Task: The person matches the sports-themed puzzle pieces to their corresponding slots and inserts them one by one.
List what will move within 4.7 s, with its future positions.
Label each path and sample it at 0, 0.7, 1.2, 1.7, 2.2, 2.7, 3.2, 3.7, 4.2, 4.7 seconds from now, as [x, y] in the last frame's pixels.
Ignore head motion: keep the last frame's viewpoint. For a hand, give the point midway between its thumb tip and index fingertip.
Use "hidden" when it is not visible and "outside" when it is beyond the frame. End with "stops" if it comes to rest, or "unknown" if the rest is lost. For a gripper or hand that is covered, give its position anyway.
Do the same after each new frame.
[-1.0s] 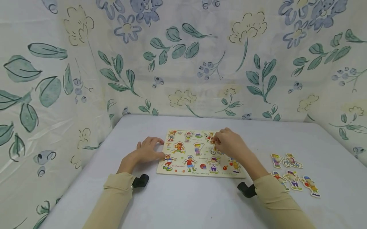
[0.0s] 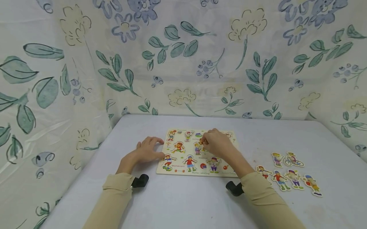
running child puzzle piece: [203, 141] [194, 140] [185, 143] [179, 146] stops
right hand: [194, 144] [185, 141] [178, 143] [171, 144] [169, 146] [169, 147] [170, 147] [172, 147] [187, 147] [201, 140]

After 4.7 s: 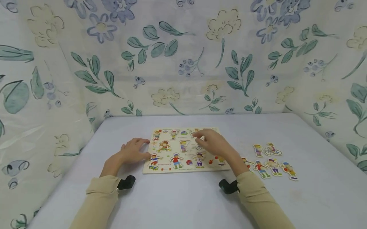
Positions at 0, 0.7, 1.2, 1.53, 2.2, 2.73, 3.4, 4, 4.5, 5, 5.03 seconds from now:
child in purple puzzle piece: [258, 151] [258, 151] [258, 151] [258, 151] [258, 149] [258, 149] [250, 143] [245, 139] [239, 138] [235, 139] [235, 139]
right hand: [185, 138] [229, 126] [244, 139] [244, 145] [246, 149] [245, 148] [236, 141] [232, 139] [227, 137] [223, 137] [222, 137]

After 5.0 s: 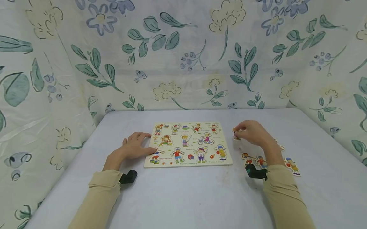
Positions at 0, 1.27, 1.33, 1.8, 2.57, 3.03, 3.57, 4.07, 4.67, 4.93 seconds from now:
child in purple puzzle piece: [237, 135] [217, 132] [216, 131] [202, 129] [187, 134] [185, 140] stops
right hand: [224, 132] [205, 131] [205, 131] [191, 128] [175, 132] [174, 140] stops

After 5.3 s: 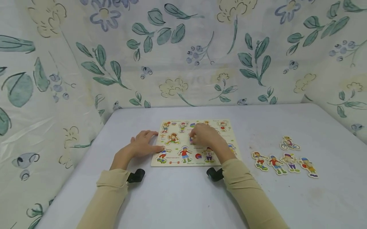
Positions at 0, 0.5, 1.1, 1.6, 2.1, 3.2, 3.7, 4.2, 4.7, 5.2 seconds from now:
right hand: [182, 139] [181, 139] [191, 131] [208, 125] [220, 127] [268, 135] [273, 143] stops

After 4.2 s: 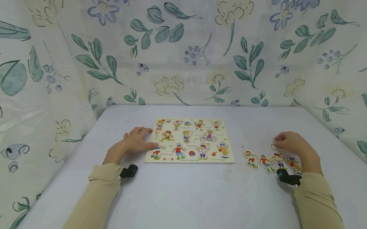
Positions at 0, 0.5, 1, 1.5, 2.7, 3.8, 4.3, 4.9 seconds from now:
child on bicycle puzzle piece: [278, 144] [279, 143] [279, 141] [276, 137] [271, 133] [251, 132] [244, 135] [237, 136]
right hand: [264, 142] [265, 143] [265, 141] [262, 137] [257, 132] [237, 132] [232, 133] [224, 134]

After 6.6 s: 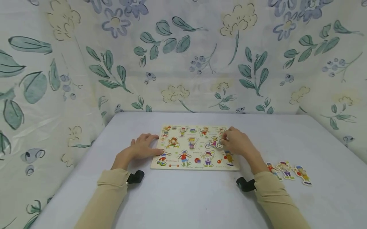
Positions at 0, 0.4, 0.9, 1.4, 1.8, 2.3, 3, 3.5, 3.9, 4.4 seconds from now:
child on bicycle puzzle piece: [224, 142] [217, 143] [215, 143] stops
right hand: [213, 141] [206, 141] [204, 142] [203, 142] [202, 143] [203, 143] [203, 146] [216, 148] [224, 153] [240, 160]

